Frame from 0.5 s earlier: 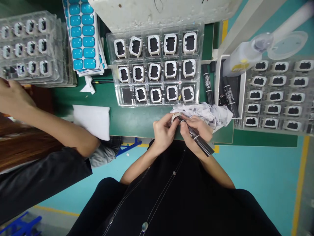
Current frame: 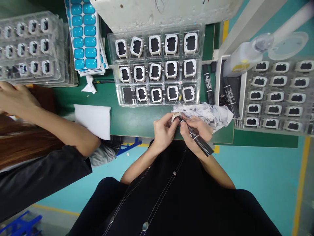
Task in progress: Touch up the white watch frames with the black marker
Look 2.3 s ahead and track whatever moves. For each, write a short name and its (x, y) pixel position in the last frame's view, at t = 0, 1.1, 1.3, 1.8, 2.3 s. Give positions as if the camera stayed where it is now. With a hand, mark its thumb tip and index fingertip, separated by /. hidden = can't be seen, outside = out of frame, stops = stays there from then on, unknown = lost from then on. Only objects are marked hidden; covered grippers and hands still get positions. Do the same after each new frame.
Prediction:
right hand: (181, 123)/(183, 124) (184, 126)/(188, 127) (184, 128)/(187, 128) (183, 127)/(188, 126) (183, 132)/(188, 129)

